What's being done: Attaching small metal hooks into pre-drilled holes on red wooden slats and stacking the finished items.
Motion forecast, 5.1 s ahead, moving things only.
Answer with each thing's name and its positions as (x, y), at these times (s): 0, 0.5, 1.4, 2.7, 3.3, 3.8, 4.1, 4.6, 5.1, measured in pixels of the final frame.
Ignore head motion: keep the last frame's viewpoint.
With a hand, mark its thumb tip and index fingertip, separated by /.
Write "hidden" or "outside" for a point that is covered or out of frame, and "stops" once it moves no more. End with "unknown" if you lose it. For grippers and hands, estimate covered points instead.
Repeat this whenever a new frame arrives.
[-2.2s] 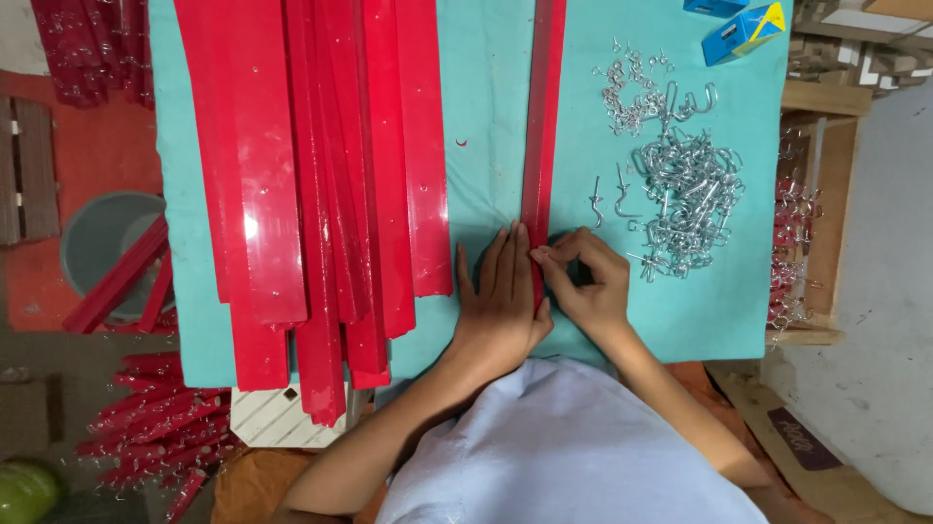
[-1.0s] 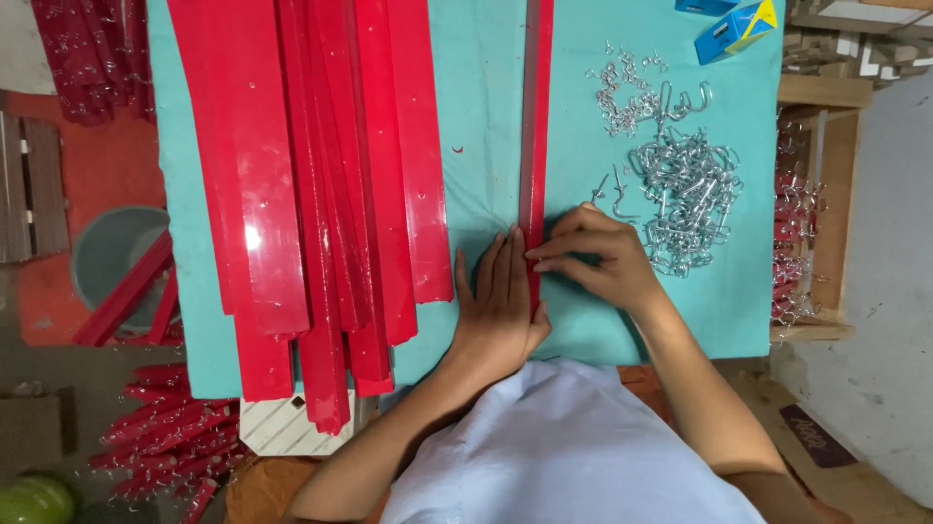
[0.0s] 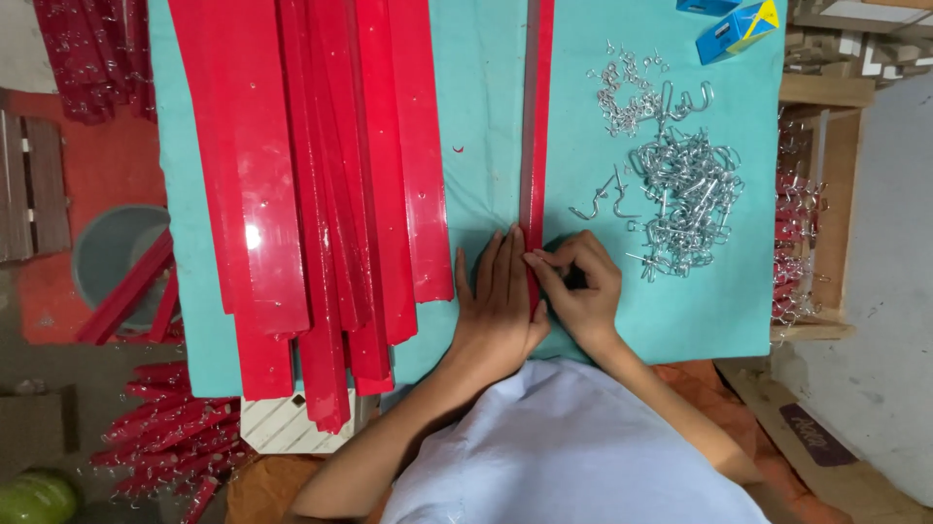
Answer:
right hand: (528, 258)/(543, 261) (532, 261)/(528, 255) (535, 262)/(523, 260) (520, 254)/(537, 266) (532, 262)/(535, 260) (527, 267)/(538, 267) (531, 274)/(527, 259) (522, 264)/(541, 264) (539, 263)/(531, 263)

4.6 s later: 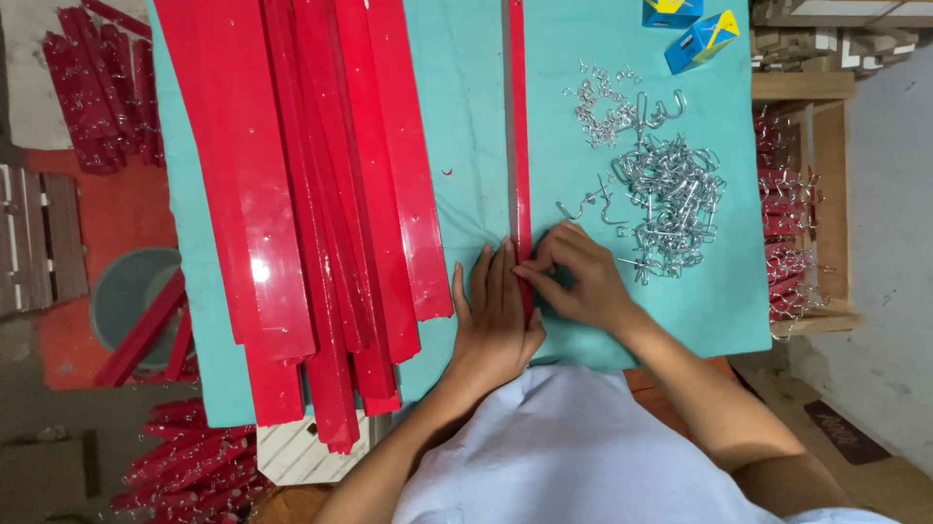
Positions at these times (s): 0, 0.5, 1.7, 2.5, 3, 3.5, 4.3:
red wooden slat: (519, 153) (517, 156) (499, 167) (483, 195) hidden hidden (484, 181)
metal screw hook: (577, 207) (577, 207) (559, 230) (587, 236) (606, 235) (596, 265) (544, 299)
left hand: (536, 316)/(511, 254) (534, 317)/(513, 254) (534, 324)/(485, 246) (516, 412)/(492, 348) unknown
right hand: (514, 273)/(532, 272) (528, 271)/(521, 271) (565, 272)/(571, 251) (588, 242)/(586, 245) (604, 233)/(596, 243) (592, 266)/(581, 271) (548, 300)/(545, 295)

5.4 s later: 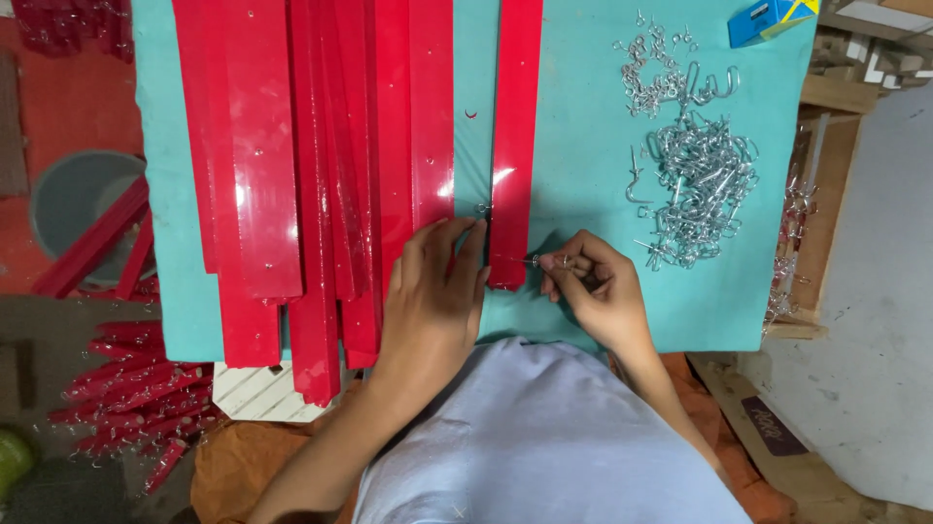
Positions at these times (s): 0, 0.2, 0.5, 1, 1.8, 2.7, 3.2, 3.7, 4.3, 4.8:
red wooden slat: (515, 131) (515, 131) (515, 131) (518, 110) (521, 95) (521, 95) (521, 95) (521, 95) (520, 100) (523, 88)
metal screw hook: (634, 178) (634, 178) (634, 178) (634, 178) (634, 173) (563, 197) (543, 160) (545, 163) hidden hidden
left hand: (480, 263)/(479, 226) (479, 265)/(482, 228) (483, 260)/(489, 225) (562, 191)/(579, 160) (504, 162)/(524, 121) (539, 210)/(531, 163) (470, 173)/(487, 127) (467, 173)/(484, 127) (558, 113)/(562, 88) (579, 109)/(577, 95)
right hand: (547, 262)/(545, 268) (542, 261)/(542, 268) (538, 265)/(543, 280) (532, 283)/(534, 287) (621, 202)/(640, 201) (573, 169)/(556, 218) (555, 130)/(543, 181) (557, 132)/(544, 185) (524, 161)/(531, 195) (516, 172)/(525, 190)

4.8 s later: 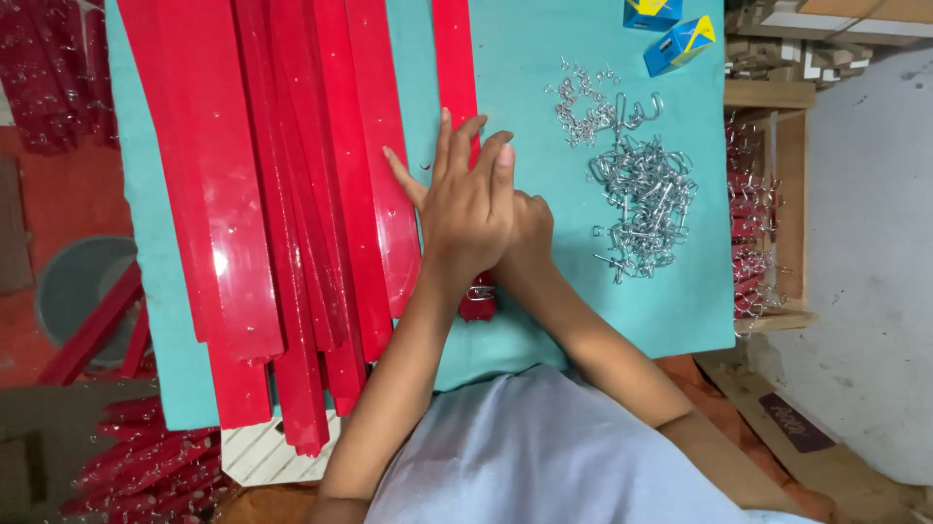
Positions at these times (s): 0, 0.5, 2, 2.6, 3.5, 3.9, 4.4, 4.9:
red wooden slat: (462, 138) (462, 141) (496, 159) (502, 153) (497, 155) (495, 156) (495, 156) (482, 153)
metal screw hook: hidden hidden (528, 207) (520, 225) hidden hidden hidden (499, 219)
left hand: (508, 151)/(510, 138) (494, 150)/(506, 126) (516, 246)/(490, 245) (511, 249)/(493, 241) (510, 252)/(491, 248) (508, 250)/(490, 247) (508, 248)/(492, 244) (479, 241)/(464, 240)
right hand: (478, 208)/(489, 222) (476, 206)/(483, 216) (531, 183)/(538, 219) (552, 232)/(550, 226) (542, 228)/(533, 227) (540, 229)/(532, 236) (537, 232)/(529, 229) (606, 268)/(607, 244)

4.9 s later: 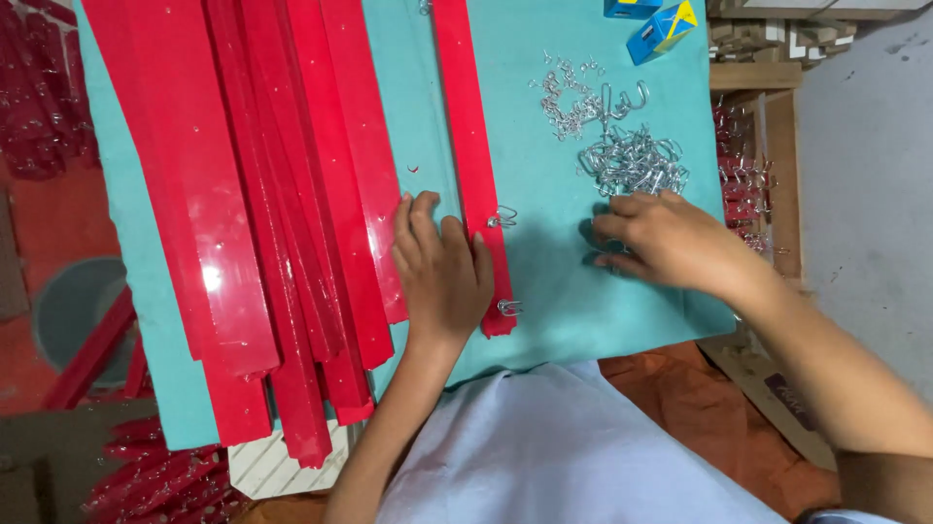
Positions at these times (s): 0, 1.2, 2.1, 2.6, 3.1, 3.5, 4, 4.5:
red wooden slat: (471, 153) (464, 130) stops
metal screw hook: hidden (608, 204) (542, 262) (532, 245) (499, 120) (498, 118) (482, 112) (469, 118)
metal screw hook: hidden (585, 234) (477, 231) (492, 245) (434, 204) (419, 205) stops
left hand: (473, 242)/(458, 242) (507, 259)/(515, 243) (495, 264)/(499, 251) (507, 258)/(499, 288) (448, 216)/(461, 217) (435, 216)/(447, 217) (436, 214)/(444, 230) (440, 221)/(449, 238)
right hand: (603, 261)/(602, 237) (611, 197)/(598, 188) (555, 269)/(536, 252) (520, 248)/(526, 234) (499, 80)/(503, 145) (498, 87)/(499, 146) (481, 83)/(491, 136) (471, 92)/(479, 141)

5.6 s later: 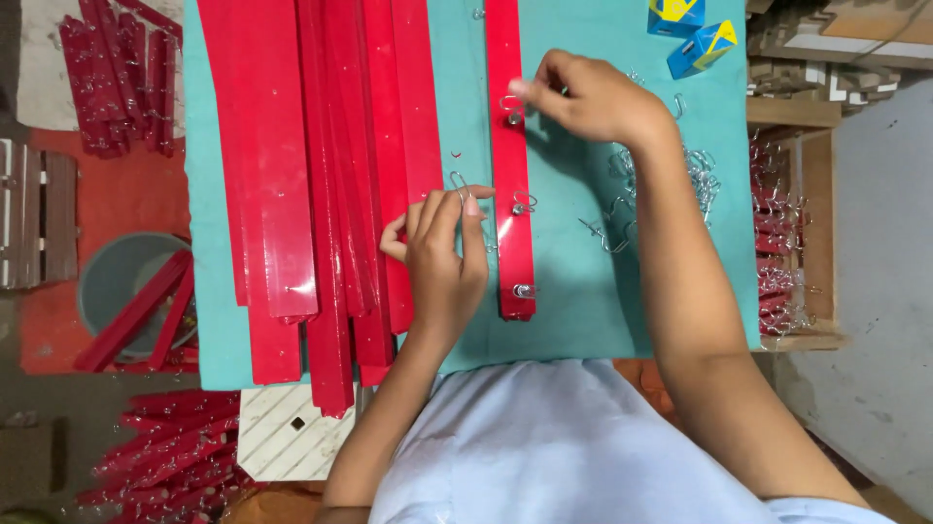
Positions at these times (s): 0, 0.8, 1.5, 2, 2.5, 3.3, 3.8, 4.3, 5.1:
metal screw hook: (461, 188) (468, 180) (481, 181) (507, 183) (525, 195) (589, 47) (531, 19) hidden hidden
left hand: (469, 206)/(495, 205) (470, 194)/(495, 208) (489, 197)/(507, 209) (502, 205)/(519, 187) (521, 207)/(529, 185) (482, 234)/(486, 196) (459, 87)/(453, 48) outside outside
right hand: (516, 91)/(543, 97) (444, 39)/(461, 94) (470, 21)/(471, 80) (518, 159)/(509, 157) (541, 173)/(526, 168) (587, 24)/(566, 91) outside/(528, 54) (517, 12)/(525, 48) (515, 33)/(519, 56)

